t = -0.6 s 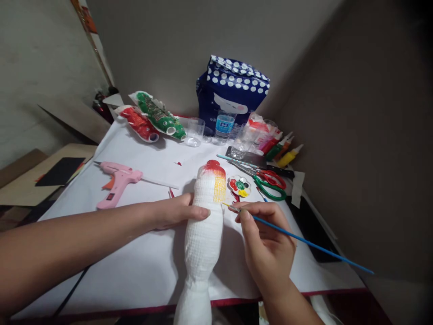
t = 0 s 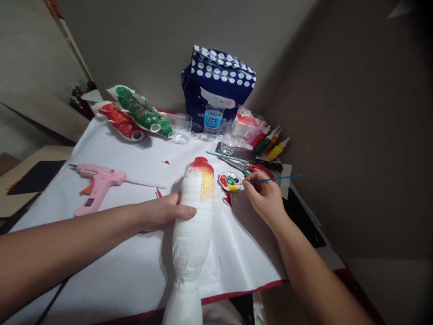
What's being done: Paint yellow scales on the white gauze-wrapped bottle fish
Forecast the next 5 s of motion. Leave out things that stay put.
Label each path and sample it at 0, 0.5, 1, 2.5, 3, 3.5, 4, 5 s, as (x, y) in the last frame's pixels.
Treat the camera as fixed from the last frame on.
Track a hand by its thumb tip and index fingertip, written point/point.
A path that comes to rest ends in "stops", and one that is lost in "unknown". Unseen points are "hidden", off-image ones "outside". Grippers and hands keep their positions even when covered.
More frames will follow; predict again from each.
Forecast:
white gauze-wrapped bottle fish: (192, 233) (193, 231) (191, 236) (188, 241) stops
blue-handled paintbrush: (270, 180) (260, 182) (317, 221) (269, 242) (275, 243) (272, 241) (273, 242) (279, 246)
left hand: (196, 216)/(211, 210) (195, 215)/(211, 208) (192, 217)/(209, 211) (191, 220)/(211, 213) (191, 220)/(212, 213) (192, 220)/(213, 214) (190, 221)/(210, 213) (186, 220)/(208, 213)
right hand: (242, 182)/(244, 186) (241, 186)/(240, 189) (258, 197)/(259, 200) (223, 216)/(221, 218) (225, 215)/(223, 219) (224, 216)/(223, 221) (225, 216)/(222, 220) (228, 217)/(225, 220)

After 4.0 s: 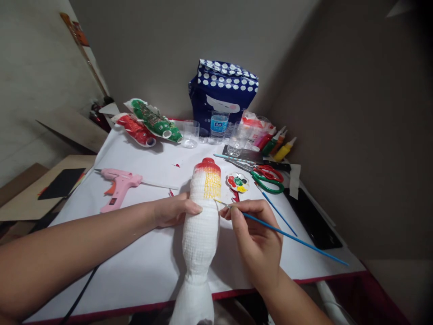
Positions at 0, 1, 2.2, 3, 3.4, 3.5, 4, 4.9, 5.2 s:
blue-handled paintbrush: (281, 232) (287, 235) (276, 188) (316, 212) (281, 228) stops
left hand: (203, 215)/(221, 209) (199, 214)/(219, 209) (194, 214)/(218, 210) (195, 214)/(218, 210) (199, 213)/(224, 211) stops
right hand: (234, 210)/(232, 213) (238, 211)/(235, 212) (253, 187)/(254, 191) (260, 194)/(260, 200) (232, 209)/(231, 210) (232, 210)/(230, 210) stops

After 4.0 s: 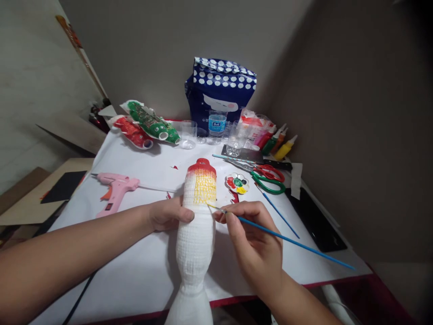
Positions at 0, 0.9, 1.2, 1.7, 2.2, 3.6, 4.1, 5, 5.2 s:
blue-handled paintbrush: (281, 237) (281, 240) (281, 239) (285, 240) (303, 189) (310, 211) (276, 226) stops
left hand: (194, 218)/(219, 216) (195, 221)/(221, 217) (195, 222)/(220, 216) (192, 223)/(220, 214) (195, 216)/(214, 210) (194, 217)/(213, 212) (196, 217)/(222, 208) stops
right hand: (230, 216)/(228, 217) (228, 221)/(227, 218) (229, 218)/(228, 218) (233, 216)/(230, 217) (260, 185)/(261, 189) (255, 195)/(254, 200) (233, 207)/(231, 210) stops

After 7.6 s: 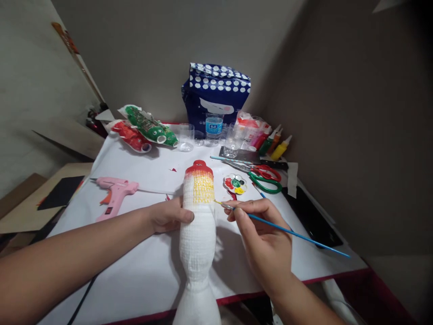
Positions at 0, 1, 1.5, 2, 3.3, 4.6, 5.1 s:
blue-handled paintbrush: (282, 228) (275, 226) (274, 225) (275, 226) (273, 226) (279, 227) (312, 207)
right hand: (236, 209)/(237, 213) (232, 208)/(234, 214) (230, 208)/(231, 213) (230, 209)/(232, 214) (230, 209)/(230, 212) (237, 207)/(236, 211) (260, 190)/(261, 194)

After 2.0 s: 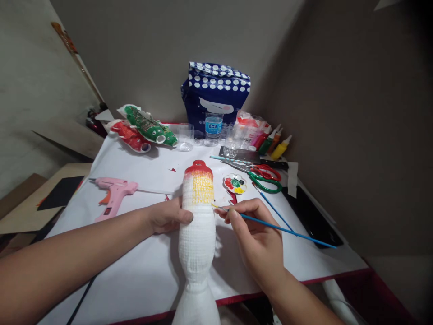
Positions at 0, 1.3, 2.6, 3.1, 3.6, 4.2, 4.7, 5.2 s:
white gauze-wrapped bottle fish: (198, 237) (197, 238) (197, 238) (201, 241) (206, 236) stops
blue-handled paintbrush: (275, 227) (273, 226) (279, 227) (312, 208) (273, 189) (268, 189) (298, 194) (274, 213)
left hand: (194, 220)/(220, 212) (193, 220)/(214, 216) (192, 221)/(213, 215) (195, 224)/(216, 207) (210, 215)/(217, 196) (211, 212)/(215, 194) (207, 213)/(214, 191) (207, 213)/(214, 191)
right hand: (230, 210)/(231, 215) (230, 209)/(229, 212) (237, 208)/(236, 211) (260, 190)/(261, 194) (251, 187)/(252, 192) (249, 189)/(249, 193) (255, 188)/(256, 193) (238, 199)/(241, 205)

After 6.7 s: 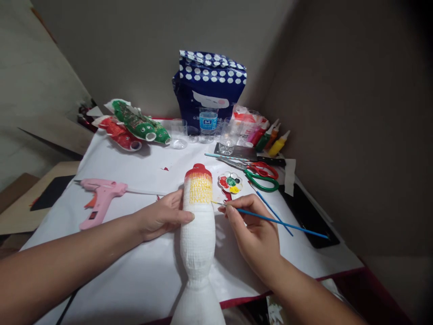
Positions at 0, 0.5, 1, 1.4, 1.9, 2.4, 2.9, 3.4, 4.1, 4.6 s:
blue-handled paintbrush: (270, 219) (271, 221) (301, 193) (269, 182) (262, 186) (304, 205) (272, 217) (271, 218) stops
left hand: (197, 219)/(206, 192) (196, 219)/(207, 191) (194, 220)/(207, 193) (194, 220)/(208, 194) (196, 222)/(208, 189) stops
right hand: (229, 207)/(228, 211) (230, 207)/(230, 211) (249, 184)/(251, 189) (244, 185)/(246, 189) (241, 188)/(242, 191) (248, 191)/(249, 195) (230, 207)/(232, 210) (228, 208)/(229, 210) stops

